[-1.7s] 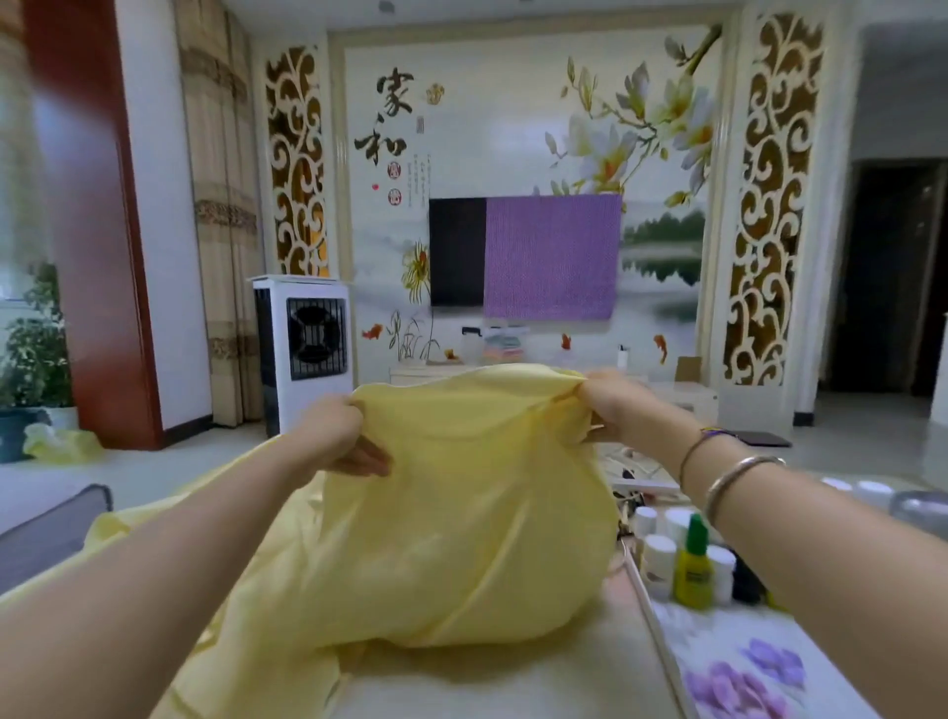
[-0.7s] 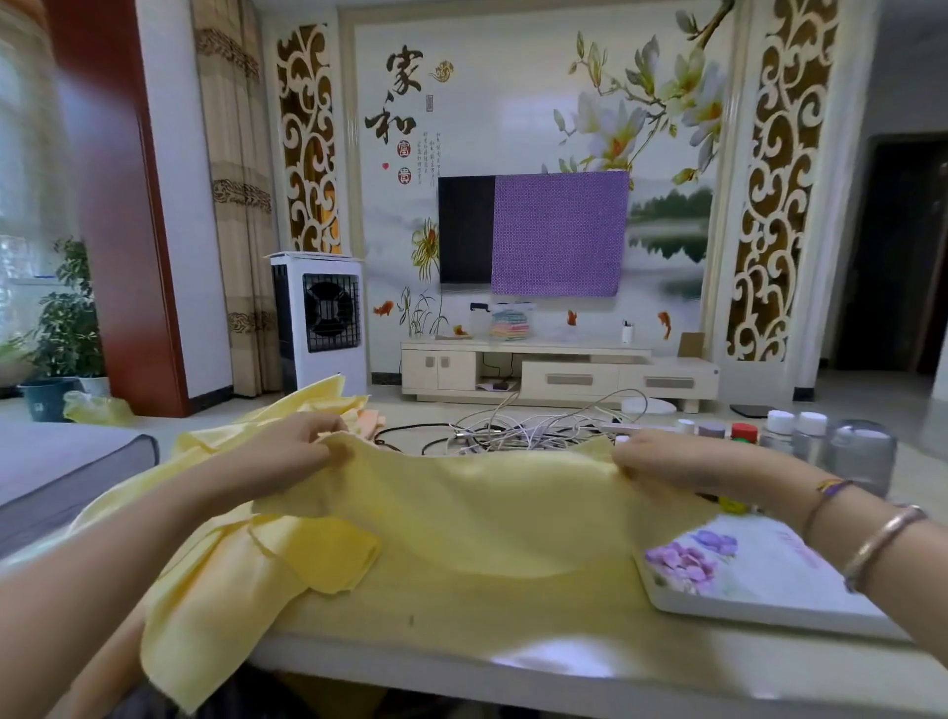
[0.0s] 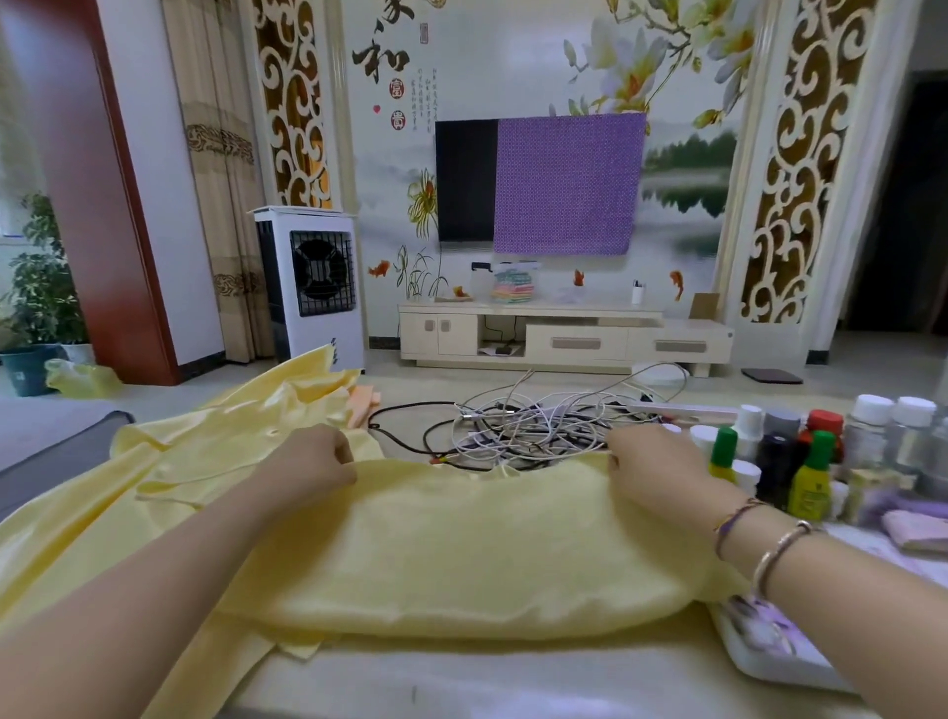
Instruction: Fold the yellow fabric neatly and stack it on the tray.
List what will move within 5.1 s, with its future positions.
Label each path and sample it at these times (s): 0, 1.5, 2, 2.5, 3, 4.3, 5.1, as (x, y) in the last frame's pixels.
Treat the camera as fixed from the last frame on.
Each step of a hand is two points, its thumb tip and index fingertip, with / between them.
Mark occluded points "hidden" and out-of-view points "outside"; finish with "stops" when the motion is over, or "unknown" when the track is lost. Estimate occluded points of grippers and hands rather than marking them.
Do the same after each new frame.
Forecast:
yellow satin cloth: (481, 546) (464, 551) (456, 550) (464, 543) (497, 548) (503, 550) (497, 594)
left hand: (348, 470)/(348, 470) (380, 456)/(382, 430) (365, 461)/(363, 438) (397, 453)/(389, 429) (461, 573)/(466, 514) (426, 608)/(455, 567) (370, 539)/(365, 543)
right hand: (624, 449)/(627, 461) (502, 469)/(497, 458) (514, 460)/(511, 457) (524, 481)/(519, 461) (698, 511)/(719, 489) (656, 579)/(614, 559) (637, 527)/(631, 531)

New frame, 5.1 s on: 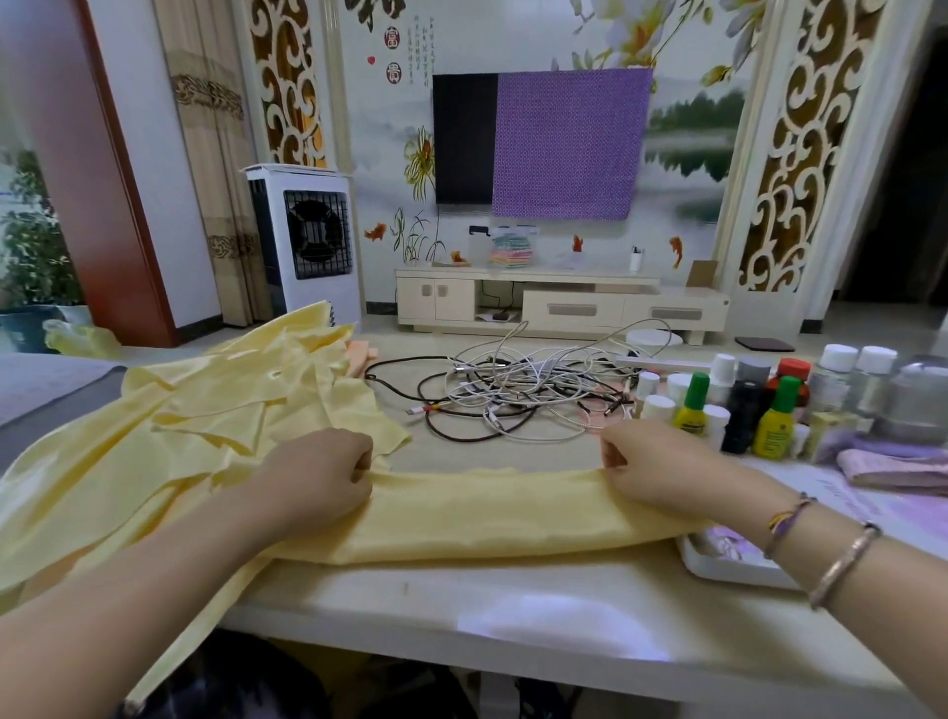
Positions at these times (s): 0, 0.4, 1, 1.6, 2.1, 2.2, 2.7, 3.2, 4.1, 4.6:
yellow satin cloth: (481, 514) (471, 507) (536, 511) (546, 529) (491, 517) (483, 520) (427, 516) (423, 512) (541, 508) (565, 513)
left hand: (366, 467)/(361, 470) (405, 472)/(417, 452) (553, 534)/(536, 483) (567, 490)/(568, 478) (477, 499)/(464, 473) (474, 498)/(461, 471) (363, 482)/(316, 452) (394, 430)/(379, 414) (526, 448)/(545, 429) (580, 517)/(588, 482)
right hand: (611, 459)/(605, 463) (593, 461)/(594, 448) (598, 475)/(629, 480) (555, 418)/(588, 431) (500, 444)/(498, 461) (491, 476)/(484, 472) (460, 527)/(455, 470) (456, 530)/(453, 472) (584, 493)/(589, 455) (591, 504)/(596, 461)

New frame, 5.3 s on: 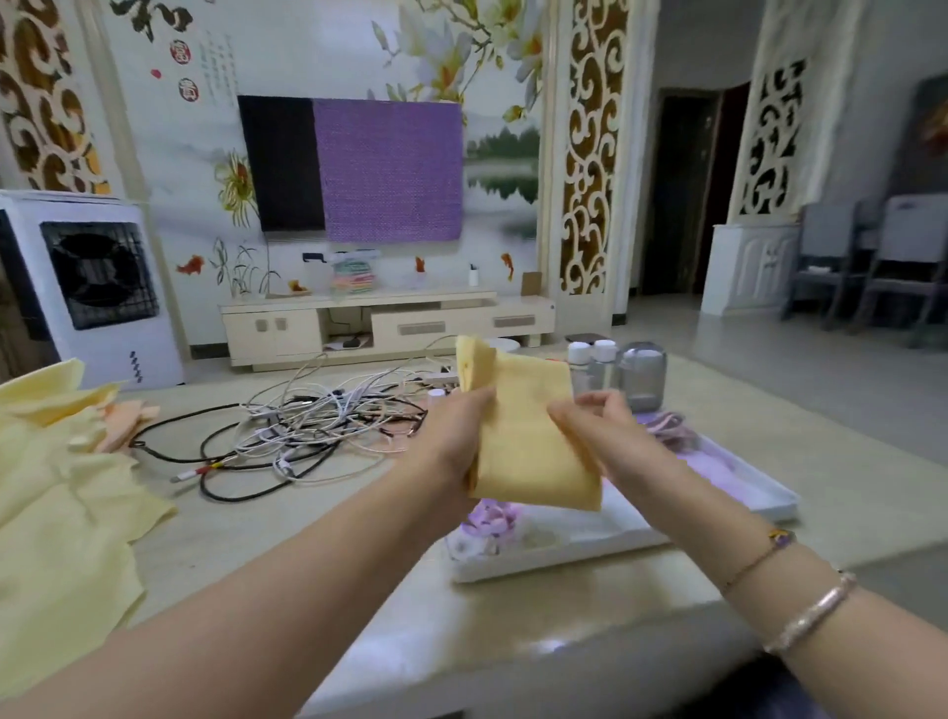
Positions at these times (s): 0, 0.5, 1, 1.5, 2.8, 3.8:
yellow satin cloth: (526, 430) (695, 480) (674, 484) (666, 481) hidden hidden
yellow satin cloth: hidden hidden hidden hidden (93, 552) (278, 522)
left hand: (495, 396)/(515, 400) (642, 471)/(625, 426) (647, 464)/(629, 450) (598, 439)/(606, 434) (106, 573)/(86, 523) (82, 488)/(35, 533)
right hand: (548, 403)/(567, 399) (712, 450)/(704, 430) (703, 454)/(682, 434) (677, 426)/(651, 419) (167, 505)/(162, 512) (413, 429)/(420, 435)

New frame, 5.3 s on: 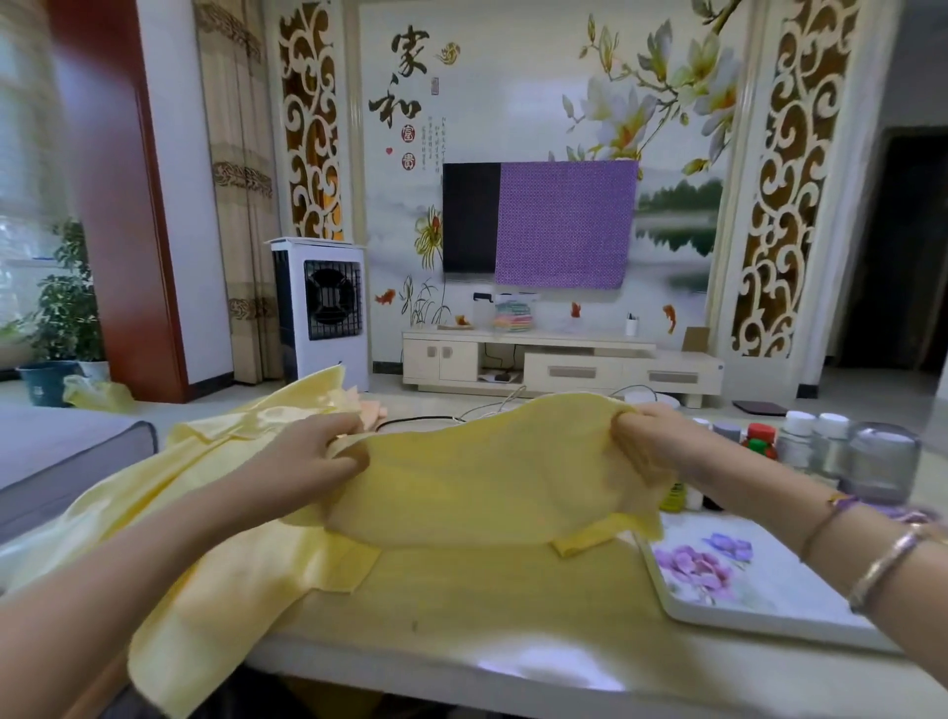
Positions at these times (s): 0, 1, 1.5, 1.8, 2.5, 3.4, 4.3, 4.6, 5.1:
yellow satin cloth: (489, 482) (473, 568) (473, 574) (472, 560) (448, 545) (447, 531) (470, 512) stops
left hand: (369, 448)/(367, 458) (406, 485)/(390, 479) (399, 487)/(398, 483) (382, 472)/(374, 465) (356, 456)/(338, 457) (338, 456)/(322, 437) (321, 519)/(320, 518) (378, 506)/(360, 490) (341, 537)/(363, 489)
right hand: (611, 428)/(609, 444) (511, 484)/(526, 487) (504, 504)/(521, 498) (523, 480)/(540, 477) (446, 483)/(441, 478) (480, 451)/(466, 434) (382, 540)/(389, 504) stops

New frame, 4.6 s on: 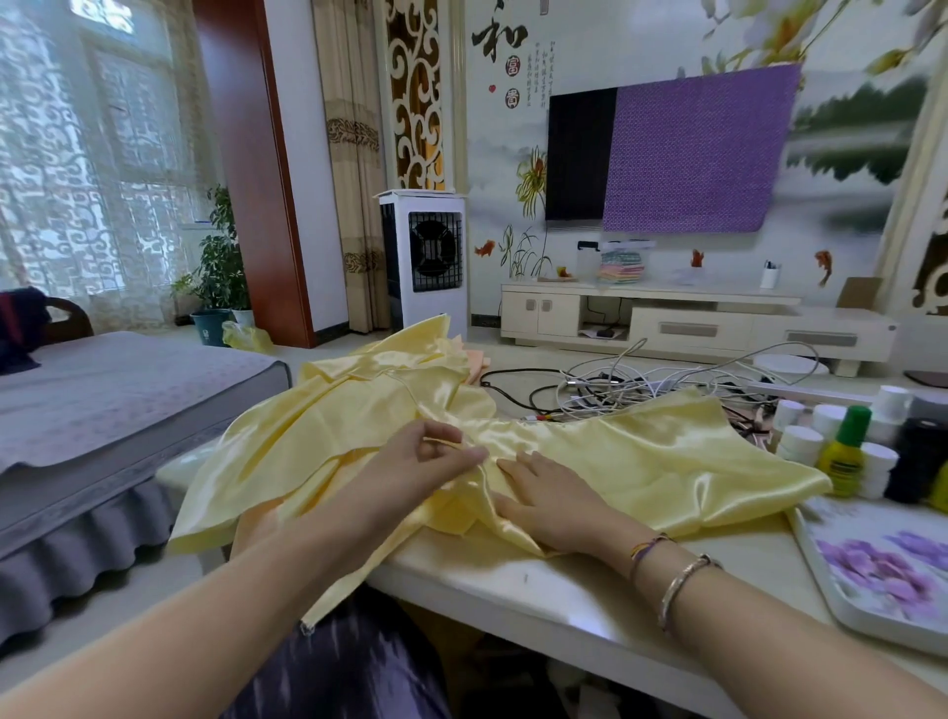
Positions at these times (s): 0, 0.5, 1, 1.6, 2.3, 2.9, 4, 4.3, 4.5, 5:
yellow satin cloth: (585, 467) (589, 468) (584, 471) (568, 484) (582, 470) (580, 484) (586, 470) (586, 459) (582, 498) (554, 520)
left hand: (494, 456)/(473, 438) (456, 484)/(477, 438) (444, 488)/(457, 447) (532, 491)/(535, 463) (535, 518)/(505, 467) (542, 475)/(515, 444) (559, 539)/(585, 515) (492, 495)/(506, 505) (479, 483)/(472, 505) (458, 475)/(452, 481)
right hand: (486, 492)/(497, 456) (488, 495)/(497, 455) (489, 496)/(496, 454) (578, 491)/(566, 459) (775, 484)/(718, 448) (690, 411)/(672, 383) (721, 497)/(673, 471) (733, 473)/(695, 457) (741, 472)/(737, 474) (712, 479)/(718, 481)

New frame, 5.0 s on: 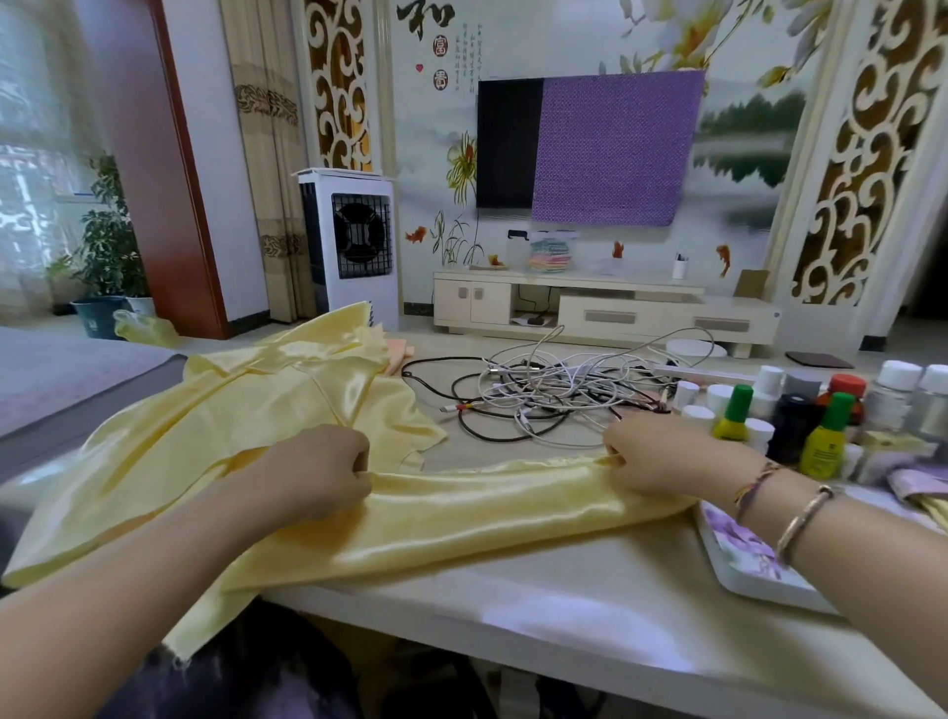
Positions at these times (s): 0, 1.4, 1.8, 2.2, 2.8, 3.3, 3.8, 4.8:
yellow satin cloth: (467, 511) (460, 496) (479, 498) (501, 515) (459, 514) (442, 516) (487, 482) (575, 510)
left hand: (365, 472)/(358, 479) (584, 519)/(546, 464) (623, 497)/(598, 486) (516, 440)/(497, 466) (419, 453)/(416, 433) (367, 482)/(353, 488) (491, 420)/(483, 421) (563, 495)/(563, 461)
right hand: (617, 460)/(622, 461) (601, 410)/(602, 415) (591, 422)/(606, 430) (519, 414)/(522, 461) (483, 504)/(479, 461) (478, 511)/(472, 462) (494, 514)/(477, 452) (595, 485)/(611, 459)

